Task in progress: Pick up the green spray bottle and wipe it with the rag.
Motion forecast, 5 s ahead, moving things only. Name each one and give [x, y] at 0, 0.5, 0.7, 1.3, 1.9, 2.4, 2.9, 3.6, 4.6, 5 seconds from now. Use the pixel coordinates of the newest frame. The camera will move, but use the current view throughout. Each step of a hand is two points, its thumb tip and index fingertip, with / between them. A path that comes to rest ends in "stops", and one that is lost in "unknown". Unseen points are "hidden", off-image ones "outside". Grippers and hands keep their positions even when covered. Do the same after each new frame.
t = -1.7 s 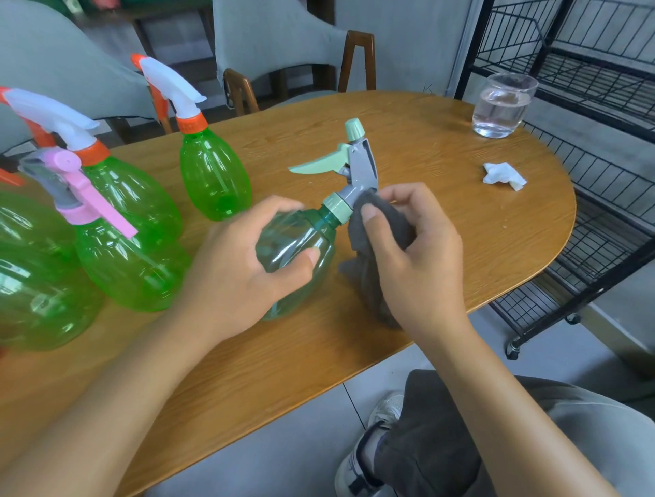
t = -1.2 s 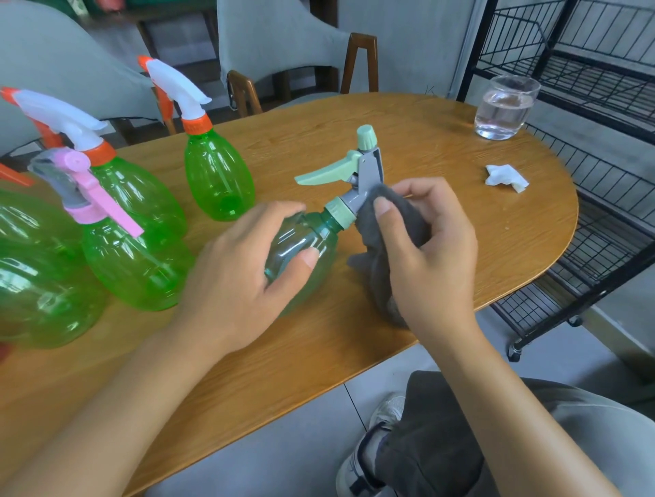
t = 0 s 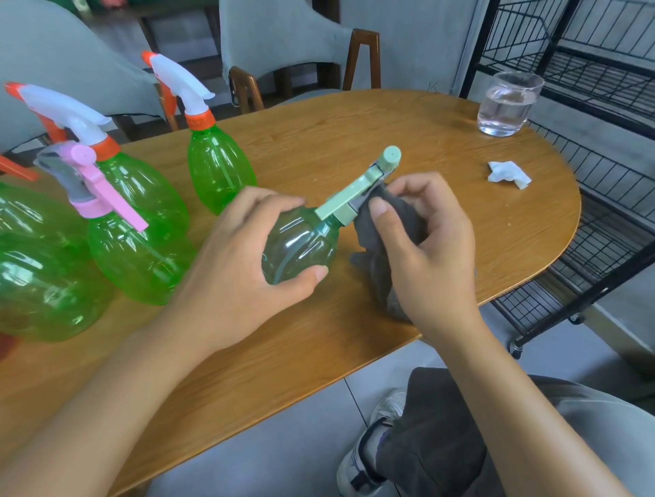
dark green spray bottle with mint trigger: [309, 238] [308, 238] [305, 229] [317, 234] [305, 204] [320, 223] [317, 219] [318, 232] [317, 224] [317, 226]
gray rag: [379, 251] [374, 256] [374, 248] [379, 256] [368, 255] [380, 240] [371, 245] [383, 234] [373, 239] [379, 239]
left hand: [325, 270]/[309, 204] [310, 250]/[304, 208] [315, 255]/[301, 200] [342, 277]/[318, 209] [315, 231]/[281, 170] [345, 267]/[311, 192] [330, 257]/[303, 187] [334, 277]/[312, 205] [321, 263]/[303, 193] [333, 279]/[308, 201]
right hand: [376, 201]/[383, 200] [362, 210]/[370, 207] [344, 225]/[349, 226] [372, 210]/[417, 208] [360, 219]/[392, 207] [382, 199]/[394, 188] [367, 212]/[370, 203] [399, 197]/[406, 191] [362, 219]/[361, 210] [358, 220]/[358, 211]

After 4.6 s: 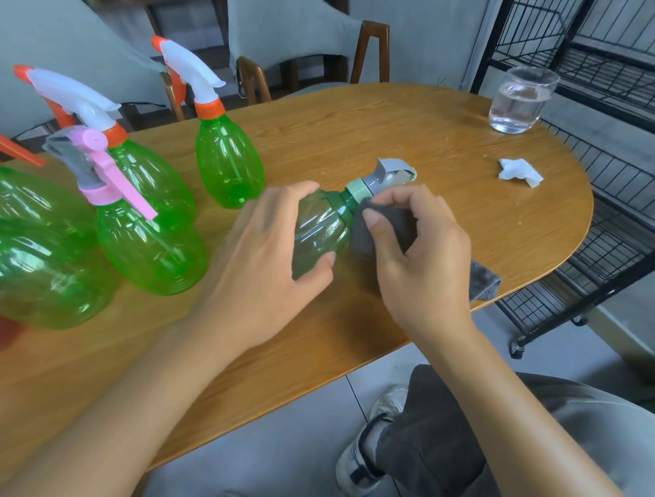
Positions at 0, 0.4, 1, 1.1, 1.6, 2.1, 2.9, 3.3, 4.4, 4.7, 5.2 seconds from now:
dark green spray bottle with mint trigger: [326, 217] [327, 220] [330, 227] [327, 225] [315, 218] [326, 226] [324, 228] [323, 227] [327, 218] [349, 217] [351, 230]
gray rag: [384, 234] [390, 234] [374, 240] [371, 249] [392, 261] [387, 264] [390, 264] [390, 270] [392, 248] [395, 251] [401, 254]
left hand: [330, 257]/[313, 186] [341, 273]/[318, 194] [336, 269]/[305, 203] [335, 268]/[300, 198] [332, 254]/[285, 193] [324, 263]/[305, 200] [335, 255]/[322, 204] [338, 259]/[326, 182] [356, 257]/[309, 193] [353, 238]/[325, 190] [365, 269]/[331, 208]
right hand: [373, 213]/[372, 204] [368, 215]/[369, 205] [389, 209]/[380, 212] [374, 222]/[365, 220] [409, 209]/[404, 218] [404, 212]/[382, 196] [403, 223]/[389, 185] [404, 234]/[401, 217] [429, 199]/[408, 200] [421, 199]/[418, 198] [414, 207]/[401, 223]

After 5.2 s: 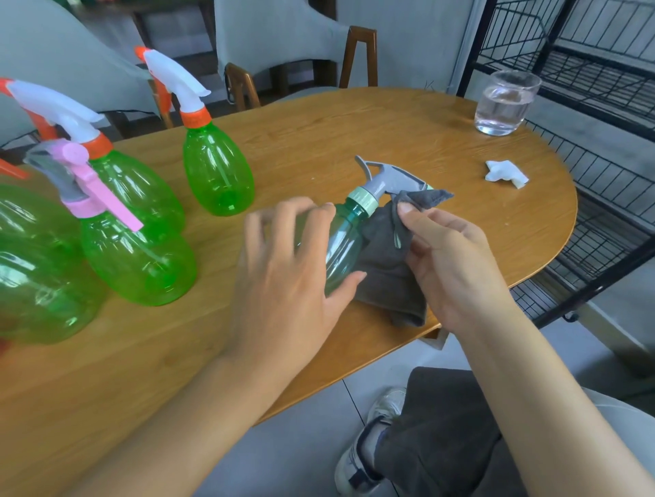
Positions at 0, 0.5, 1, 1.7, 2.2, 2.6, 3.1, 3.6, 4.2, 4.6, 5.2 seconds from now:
dark green spray bottle with mint trigger: [340, 236] [333, 232] [335, 225] [297, 242] [300, 256] [307, 260] [303, 252] [296, 247] [291, 246] [281, 230] [237, 214]
gray rag: [391, 258] [381, 266] [373, 259] [395, 262] [382, 270] [383, 270] [390, 275] [394, 275] [392, 271] [378, 258] [337, 269]
left hand: [355, 274]/[319, 214] [343, 265]/[309, 213] [349, 252]/[311, 212] [309, 282]/[294, 218] [308, 293]/[303, 225] [322, 294]/[314, 229] [318, 283]/[303, 222] [315, 275]/[291, 218] [305, 274]/[274, 216] [302, 256]/[261, 201] [275, 237]/[212, 196]
right hand: [402, 212]/[390, 227] [383, 220]/[373, 236] [385, 232]/[379, 246] [437, 198]/[415, 199] [375, 229]/[373, 219] [377, 215]/[384, 228] [379, 214]/[392, 226] [380, 216]/[392, 221] [388, 214]/[382, 202] [377, 202]/[365, 195] [347, 251]/[362, 190]

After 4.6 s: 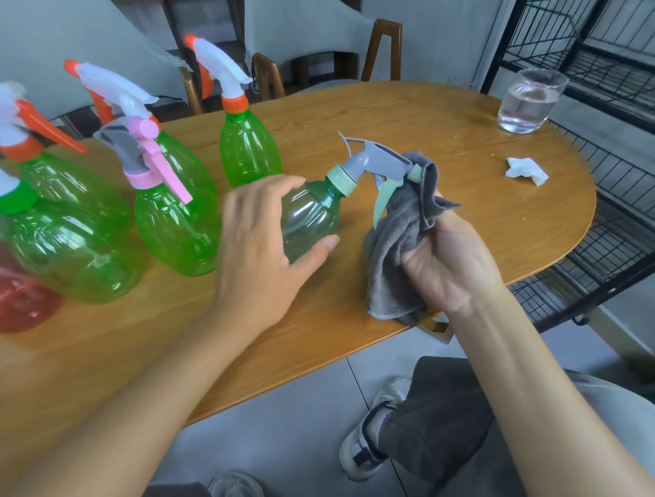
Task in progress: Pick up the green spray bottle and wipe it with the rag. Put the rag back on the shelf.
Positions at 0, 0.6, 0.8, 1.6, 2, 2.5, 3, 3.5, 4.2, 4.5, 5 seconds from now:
dark green spray bottle with mint trigger: [314, 210] [276, 195] stops
gray rag: [401, 241] [360, 251] [364, 250] [443, 211] [527, 186] [480, 153] [454, 13] [474, 138] [467, 242] [473, 243] [461, 229]
left hand: [330, 236]/[295, 183] [306, 218]/[248, 177] [304, 243]/[239, 189] [436, 143]/[433, 128] [499, 59]/[482, 99] [466, 108]/[425, 120] outside [411, 117]/[411, 113] [386, 286]/[390, 290] [387, 225]/[383, 232] [374, 180]/[374, 188]
right hand: [404, 188]/[392, 181] [370, 234]/[388, 178] [365, 246]/[387, 176] [504, 125]/[460, 157] [604, 47]/[555, 79] outside outside [567, 162]/[559, 152] [584, 277]/[581, 282] [590, 233]/[579, 239] [543, 191]/[539, 193]

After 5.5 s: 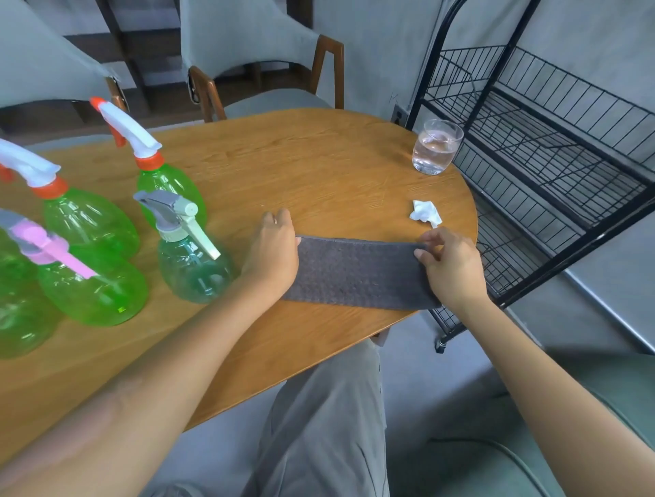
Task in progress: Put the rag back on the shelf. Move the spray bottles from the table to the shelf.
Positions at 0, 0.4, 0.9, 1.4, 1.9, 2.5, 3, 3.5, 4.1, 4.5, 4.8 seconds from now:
gray rag: [358, 273] [359, 272] [369, 264] [405, 266] [448, 276] outside outside outside outside outside outside
left hand: [291, 231]/[285, 230] [288, 238]/[287, 232] [316, 228]/[313, 234] [419, 224]/[406, 224] [469, 189]/[484, 228] [535, 281]/[529, 287] [557, 250]/[554, 253] [567, 244]/[566, 245] [582, 239]/[576, 239] [574, 236]/[570, 237] [470, 272]/[475, 276]
right hand: [420, 250]/[422, 241] [421, 251]/[421, 253] [432, 235]/[438, 243] [427, 221]/[438, 229] [478, 257]/[484, 230] outside outside outside outside outside outside

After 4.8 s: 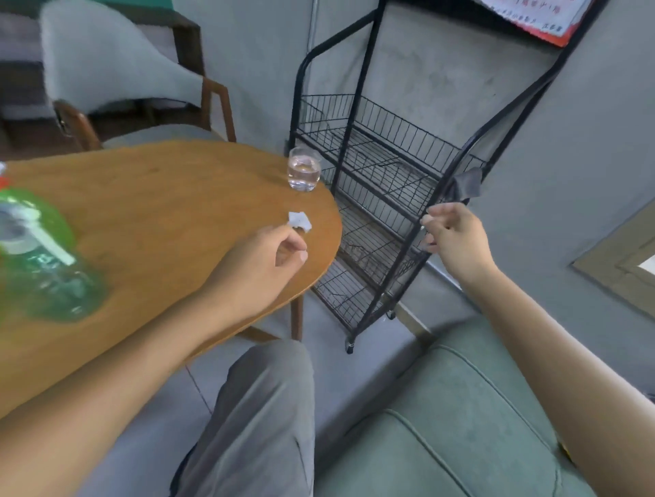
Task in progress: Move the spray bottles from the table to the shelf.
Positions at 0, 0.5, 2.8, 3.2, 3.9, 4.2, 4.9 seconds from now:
dark green spray bottle with mint trigger: [51, 275] [51, 275] [63, 146] [175, 14] [369, 29] [362, 73] [362, 80]
green spray bottle with pink trigger: outside outside outside outside outside [349, 55] [351, 66]
left hand: [302, 251]/[307, 253] outside/[8, 322] outside outside outside [340, 49]/[344, 63] [346, 67]/[342, 73]
right hand: [429, 217]/[430, 213] [144, 264]/[141, 248] [86, 163]/[83, 118] outside [390, 13]/[396, 18] [372, 58]/[375, 68] [362, 60]/[368, 70]

